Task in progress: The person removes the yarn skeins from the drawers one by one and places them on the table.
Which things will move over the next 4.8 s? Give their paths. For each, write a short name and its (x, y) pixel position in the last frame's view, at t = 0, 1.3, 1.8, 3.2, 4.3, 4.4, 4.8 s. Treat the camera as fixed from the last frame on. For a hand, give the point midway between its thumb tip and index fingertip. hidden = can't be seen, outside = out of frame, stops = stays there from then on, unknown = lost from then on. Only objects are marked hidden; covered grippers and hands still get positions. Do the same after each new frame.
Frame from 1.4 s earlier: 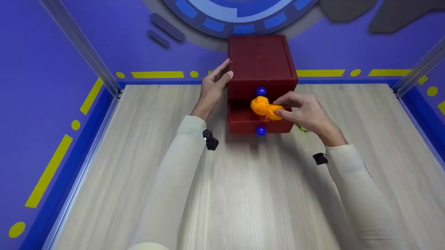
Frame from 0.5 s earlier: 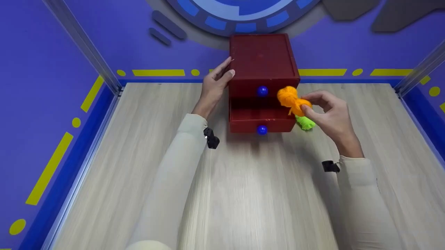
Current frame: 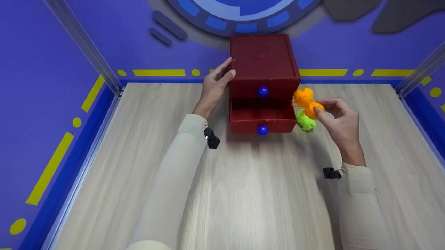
orange yarn skein: (309, 103) (324, 114) (323, 120) stops
right hand: (318, 108) (333, 118) (332, 123) (327, 113) (282, 134) (280, 134) (273, 134)

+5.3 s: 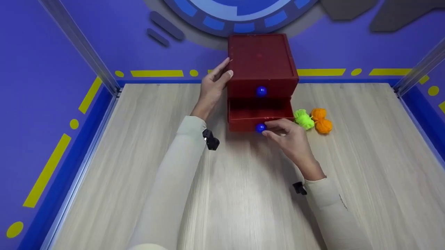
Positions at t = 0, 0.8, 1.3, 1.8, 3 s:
red drawer with blue knob: (261, 125) (259, 121) (259, 114) (258, 109) (258, 107)
right hand: (267, 132) (264, 128) (263, 121) (262, 116) (263, 116)

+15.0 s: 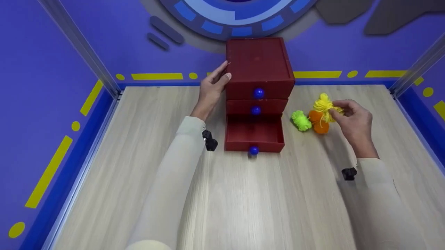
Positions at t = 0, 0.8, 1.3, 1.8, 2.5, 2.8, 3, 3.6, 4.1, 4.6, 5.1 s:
yellow yarn skein: (328, 109) (336, 115) (336, 121) stops
right hand: (332, 110) (343, 117) (342, 122) (341, 123) (340, 117) (325, 120) (315, 124) (287, 138) (269, 149) (261, 154) (260, 154)

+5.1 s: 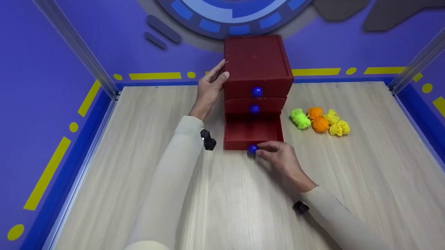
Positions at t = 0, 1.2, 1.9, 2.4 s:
red drawer with blue knob: (253, 145) (254, 134) (253, 125) (253, 121)
right hand: (259, 152) (259, 141) (258, 132) (257, 126)

